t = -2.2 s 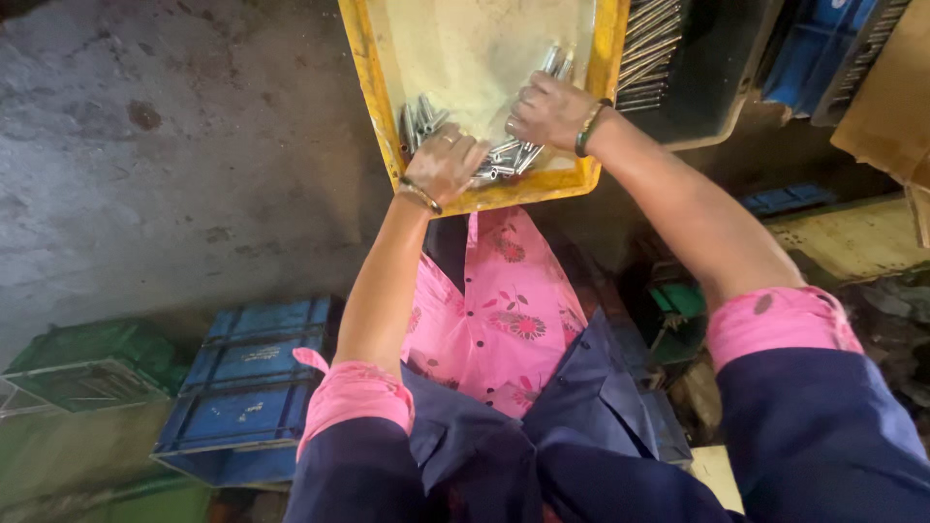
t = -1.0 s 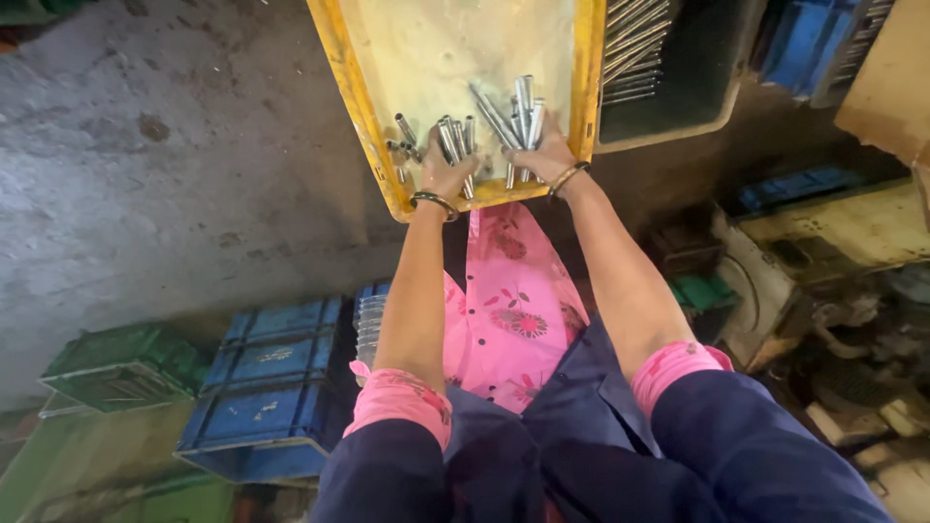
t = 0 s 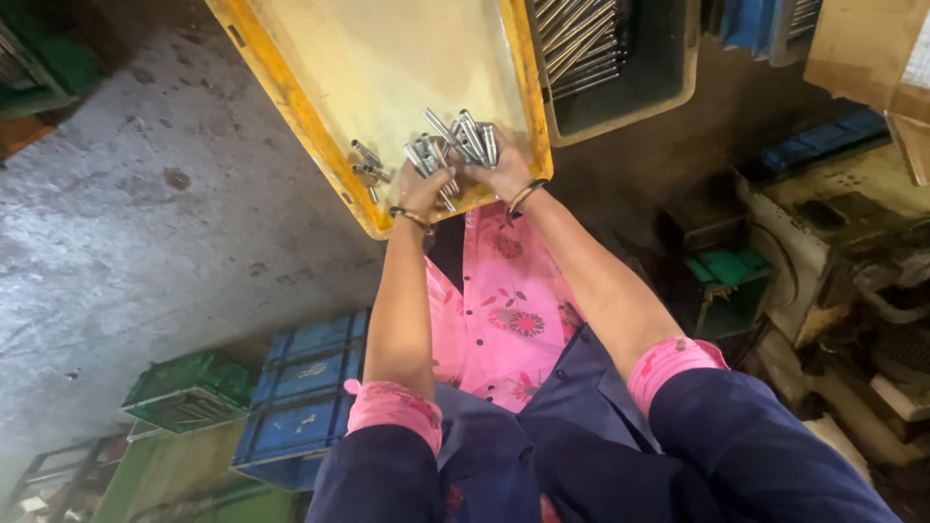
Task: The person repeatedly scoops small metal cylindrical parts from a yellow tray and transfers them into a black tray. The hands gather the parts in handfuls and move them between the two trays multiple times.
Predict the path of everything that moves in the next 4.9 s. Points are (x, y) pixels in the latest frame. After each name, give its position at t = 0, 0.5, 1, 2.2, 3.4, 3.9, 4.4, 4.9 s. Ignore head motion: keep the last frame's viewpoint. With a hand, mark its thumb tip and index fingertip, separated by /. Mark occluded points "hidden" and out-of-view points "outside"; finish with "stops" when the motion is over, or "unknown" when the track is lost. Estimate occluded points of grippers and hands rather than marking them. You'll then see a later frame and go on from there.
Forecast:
bunch of metal tubes: (453, 148) (452, 146) (602, 106) hidden hidden hidden hidden hidden
left hand: (452, 172)/(441, 148) (458, 162)/(432, 128) (597, 152)/(573, 105) (541, 101)/(564, 31) (546, 104)/(562, 32) (544, 99)/(562, 29) stops
right hand: (468, 172)/(474, 139) (467, 178)/(460, 127) (582, 143)/(577, 104) (561, 92)/(604, 24) (584, 92)/(578, 42) (593, 74)/(604, 31) (583, 58)/(610, 42) (567, 27)/outside

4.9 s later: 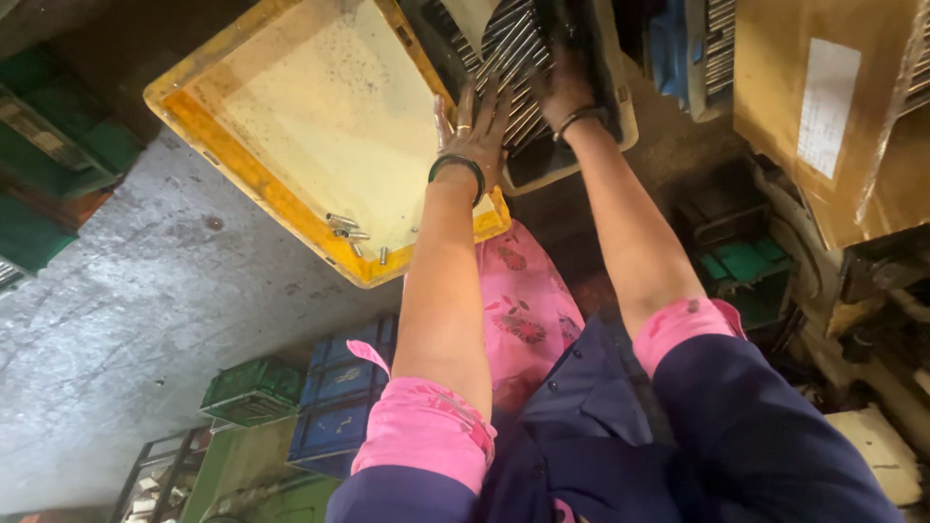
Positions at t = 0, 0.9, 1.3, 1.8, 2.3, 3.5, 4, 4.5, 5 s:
bunch of metal tubes: hidden hidden hidden hidden hidden hidden hidden (396, 151) (381, 164)
left hand: (499, 156)/(507, 89) (508, 151)/(511, 81) (520, 148)/(515, 77) (352, 265)/(334, 258) (353, 239)/(334, 224) (364, 153)/(347, 143) (374, 139)/(319, 124) (390, 177)/(334, 168) (381, 166)/(340, 166)
right hand: (526, 72)/(558, 29) (509, 138)/(495, 79) (524, 121)/(493, 74) (374, 249)/(349, 194) (357, 202)/(354, 157) (405, 115)/(439, 52) (387, 131)/(388, 70) (398, 195)/(433, 135) (371, 157)/(427, 106)

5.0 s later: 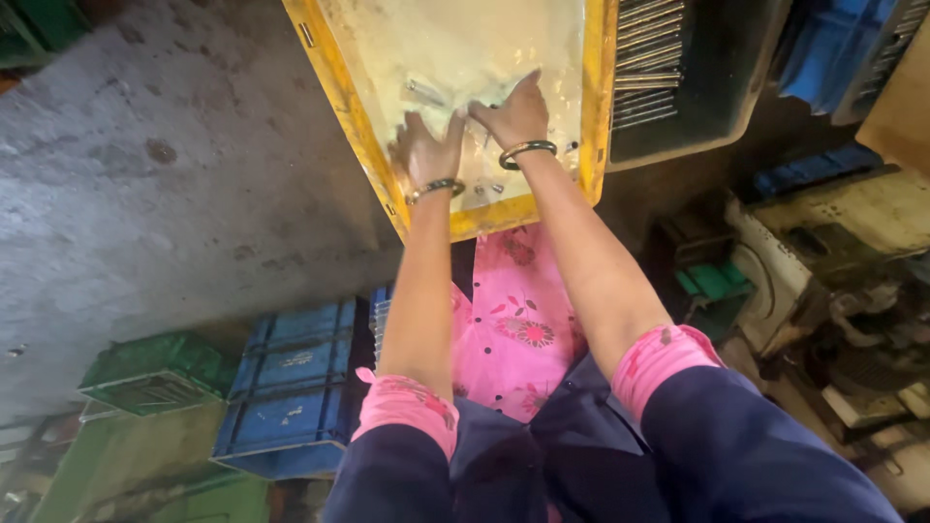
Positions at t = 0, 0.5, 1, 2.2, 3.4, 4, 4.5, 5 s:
bunch of metal tubes: (468, 116) (472, 111) (473, 105) (490, 146) (506, 129) (554, 149) (767, 53) (707, 12)
left hand: (466, 118)/(410, 108) (463, 131)/(426, 98) (452, 110)/(386, 114) (493, 177)/(472, 126) (510, 149)/(485, 102) (559, 159)/(547, 124) (772, 53)/(771, 1) outside
right hand: (468, 104)/(543, 66) (473, 126)/(517, 66) (473, 105)/(500, 84) (507, 184)/(496, 120) (505, 136)/(542, 65) (549, 161)/(569, 128) (737, 62)/(763, 40) outside

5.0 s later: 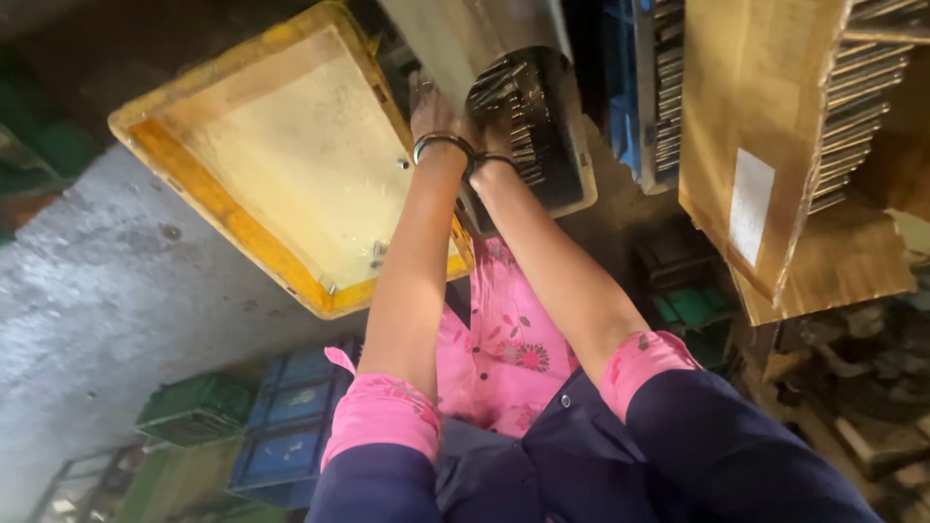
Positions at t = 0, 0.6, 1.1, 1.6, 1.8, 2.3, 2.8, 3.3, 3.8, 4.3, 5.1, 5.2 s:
bunch of metal tubes: hidden hidden hidden hidden hidden hidden hidden hidden hidden (356, 156) (398, 229) (403, 233)
left hand: (467, 98)/(448, 62) (425, 200)/(387, 185) (415, 228)/(384, 213) (413, 228)/(383, 212) (411, 230)/(381, 211) (411, 231)/(381, 209) (408, 224)/(365, 208) (310, 112)/(273, 95) (320, 139)/(304, 121) (356, 187)/(344, 163) (386, 202)/(325, 200) (387, 207)/(331, 196)
right hand: (490, 93)/(463, 83) (536, 21)/(539, 5) (543, 25)/(549, 13) (351, 87)/(371, 58) (367, 82)/(370, 56) (399, 160)/(377, 99) (360, 83)/(383, 64) (425, 95)/(428, 88) (370, 98)/(378, 78) (363, 162)/(370, 126) (398, 270)/(382, 224) (398, 243)/(396, 199)

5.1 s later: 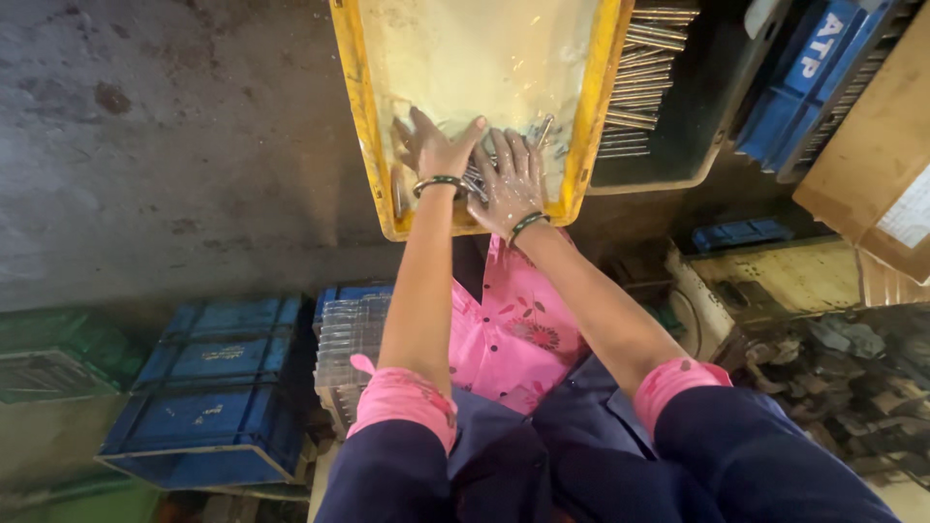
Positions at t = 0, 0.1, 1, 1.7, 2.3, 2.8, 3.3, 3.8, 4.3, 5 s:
bunch of metal tubes: (487, 160) (492, 164) (505, 163) (496, 151) (488, 106) (491, 100) (487, 120) (507, 93) (502, 149) (499, 101)
left hand: (480, 128)/(407, 106) (479, 134)/(416, 105) (500, 172)/(483, 113) (481, 135)/(451, 115) (479, 130)/(459, 90) (477, 126)/(460, 96) (476, 157)/(483, 89) (497, 114)/(493, 66) (500, 155)/(478, 131) (503, 115)/(487, 92)
right hand: (476, 202)/(480, 147) (490, 172)/(510, 124) (524, 180)/(558, 165) (501, 136)/(530, 147) (486, 124)/(519, 102) (486, 119)/(501, 94) (475, 165)/(501, 106) (499, 134)/(535, 76) (511, 166)/(520, 120) (508, 124)/(537, 82)

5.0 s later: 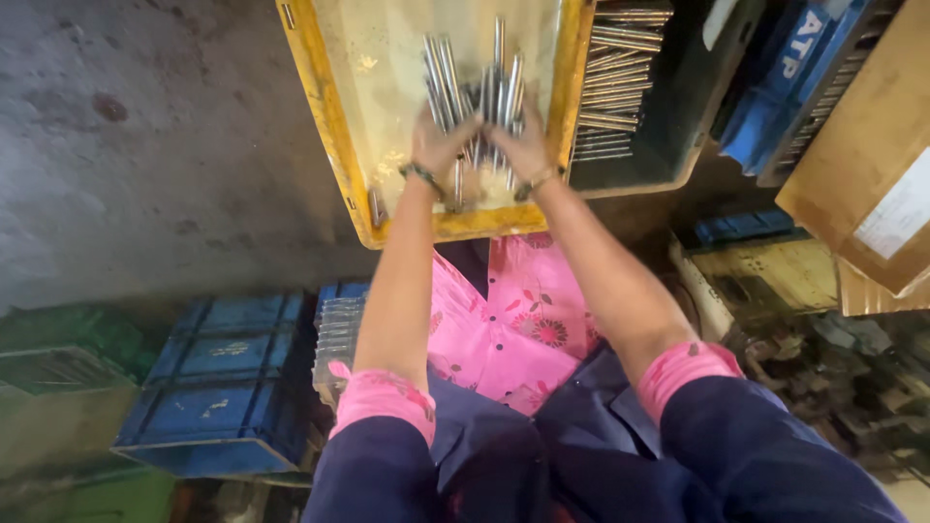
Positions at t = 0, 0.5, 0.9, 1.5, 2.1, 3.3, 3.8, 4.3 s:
bunch of metal tubes: (475, 105) (468, 37) (476, 197) (645, 153) (604, 135) hidden hidden hidden
left hand: (477, 120)/(462, 96) (468, 32)/(448, 6) (478, 225)/(470, 187) (641, 172)/(654, 119) (569, 168)/(521, 120) (570, 200)/(532, 153) (397, 168)/(346, 135) (387, 188)/(349, 146)
right hand: (485, 129)/(516, 83) (476, 49)/(498, 21) (482, 220)/(497, 196) (623, 162)/(631, 146) (633, 113)/(666, 81) (646, 89)/(673, 56) (427, 206)/(398, 177) (469, 185)/(450, 166)

